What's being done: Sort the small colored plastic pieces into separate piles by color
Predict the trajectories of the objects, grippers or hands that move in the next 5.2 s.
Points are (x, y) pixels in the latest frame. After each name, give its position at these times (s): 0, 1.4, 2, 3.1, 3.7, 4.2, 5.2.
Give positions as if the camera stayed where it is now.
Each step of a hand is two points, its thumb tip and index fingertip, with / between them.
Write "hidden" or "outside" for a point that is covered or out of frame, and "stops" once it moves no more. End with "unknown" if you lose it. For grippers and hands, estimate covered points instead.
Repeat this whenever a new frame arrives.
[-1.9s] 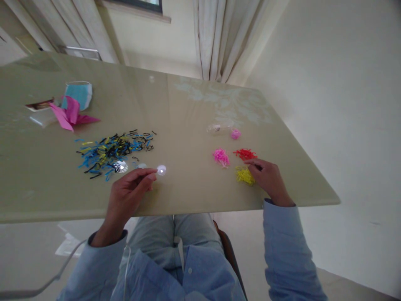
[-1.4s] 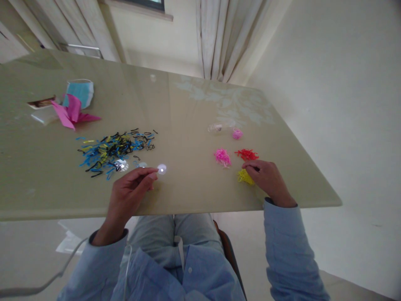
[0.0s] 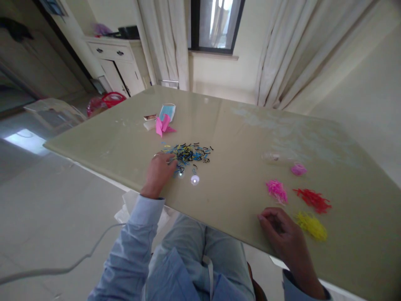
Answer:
small yellow plastic piece: hidden (202, 172) (250, 177) hidden hidden hidden hidden
left hand: (175, 160)/(176, 157) (202, 171)/(201, 172) (249, 182)/(248, 179) (312, 216)/(312, 223) (301, 205)/(300, 211) (213, 184)/(211, 186) (199, 182)/(203, 187)
right hand: (261, 216)/(262, 218) (258, 214)/(258, 216) (260, 217)/(259, 219) (253, 220)/(250, 204) (254, 219)/(251, 220) (257, 215)/(254, 214) (175, 160)/(174, 161)

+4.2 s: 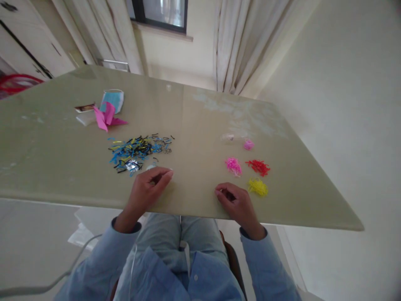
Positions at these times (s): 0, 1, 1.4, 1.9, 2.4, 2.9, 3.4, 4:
small yellow plastic piece: hidden hidden hidden hidden hidden (137, 155) (181, 156) (223, 167)
left hand: (173, 174)/(173, 176) (158, 175)/(164, 179) (159, 175)/(165, 179) (160, 175)/(165, 177) (160, 174)/(166, 178) (159, 175)/(165, 178) stops
right hand: (218, 191)/(216, 191) (128, 157)/(128, 158) (129, 157)/(131, 158) (132, 157)/(136, 159) (133, 157)/(135, 157) (143, 156)/(145, 157) (181, 162)/(185, 165) (224, 174)/(225, 176)

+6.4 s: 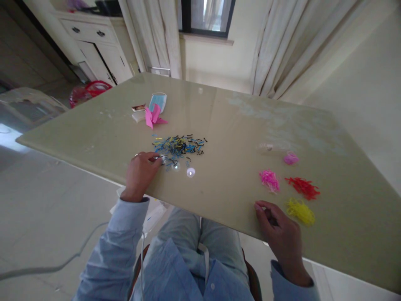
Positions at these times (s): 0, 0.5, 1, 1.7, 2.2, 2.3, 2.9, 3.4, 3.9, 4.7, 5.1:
small yellow plastic piece: hidden hidden hidden hidden hidden hidden hidden (188, 162) (232, 169) hidden hidden
left hand: (160, 159)/(160, 157) (157, 160)/(158, 159) (155, 157)/(156, 153) (160, 158)/(160, 160) (157, 156)/(158, 157) (157, 156)/(158, 157) (155, 156)/(157, 156) (187, 166)/(186, 165) (232, 175)/(231, 176) (308, 196)/(307, 200) (311, 205)/(309, 210)
right hand: (259, 207)/(257, 205) (257, 206)/(256, 204) (258, 206)/(256, 204) (258, 206)/(256, 205) (257, 206)/(256, 205) (258, 206)/(256, 205) (257, 207)/(256, 205) (257, 206)/(256, 204) (258, 207)/(255, 205) (261, 208)/(256, 210) (259, 210)/(256, 217)

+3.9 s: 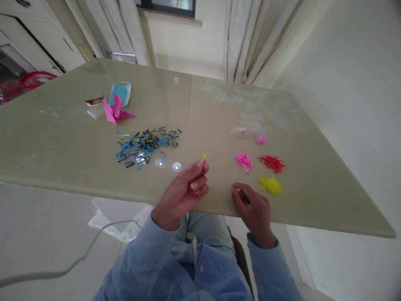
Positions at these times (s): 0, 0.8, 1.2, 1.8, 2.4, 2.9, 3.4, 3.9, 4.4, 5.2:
left hand: (204, 163)/(203, 165) (274, 171)/(273, 174) (277, 178)/(276, 183) (264, 174)/(265, 180) (195, 176)/(198, 174) (187, 171)/(192, 174) (187, 172)/(192, 176) (187, 172)/(192, 174) (185, 171)/(191, 170) (184, 171)/(192, 170)
right hand: (234, 189)/(232, 187) (237, 189)/(233, 191) (236, 191)/(234, 198) (236, 191)/(232, 197) (233, 189)/(230, 188) (186, 158)/(184, 155) (165, 150)/(164, 146) (162, 144)/(167, 147) stops

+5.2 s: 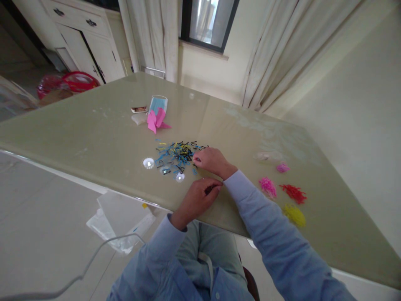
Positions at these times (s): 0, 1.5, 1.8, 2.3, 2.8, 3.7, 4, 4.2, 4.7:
small yellow plastic piece: hidden (200, 155) (215, 159) (252, 171) (265, 176) hidden hidden hidden hidden
right hand: (195, 159)/(196, 163) (201, 153)/(200, 155) (215, 158)/(216, 161) (248, 174)/(252, 176) (262, 179)/(266, 182) (319, 219)/(315, 222) (311, 216)/(307, 219) (308, 214)/(303, 217) (312, 215)/(304, 218)

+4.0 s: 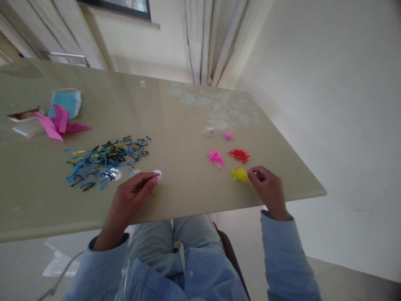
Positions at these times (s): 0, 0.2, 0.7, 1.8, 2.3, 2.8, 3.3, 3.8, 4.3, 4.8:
left hand: (158, 179)/(159, 176) (158, 179)/(159, 176) (157, 180)/(159, 177) (73, 158)/(81, 156) (67, 161)/(76, 160) (66, 158)/(76, 160) (68, 161)/(79, 160) (65, 167)/(78, 163) (69, 165)/(77, 161) (103, 169)/(109, 170)
right hand: (249, 172)/(249, 175) (247, 171)/(247, 175) (247, 171)/(244, 176) (206, 176)/(206, 189) (205, 178)/(206, 190) (204, 179)/(205, 191) (203, 180)/(205, 191) stops

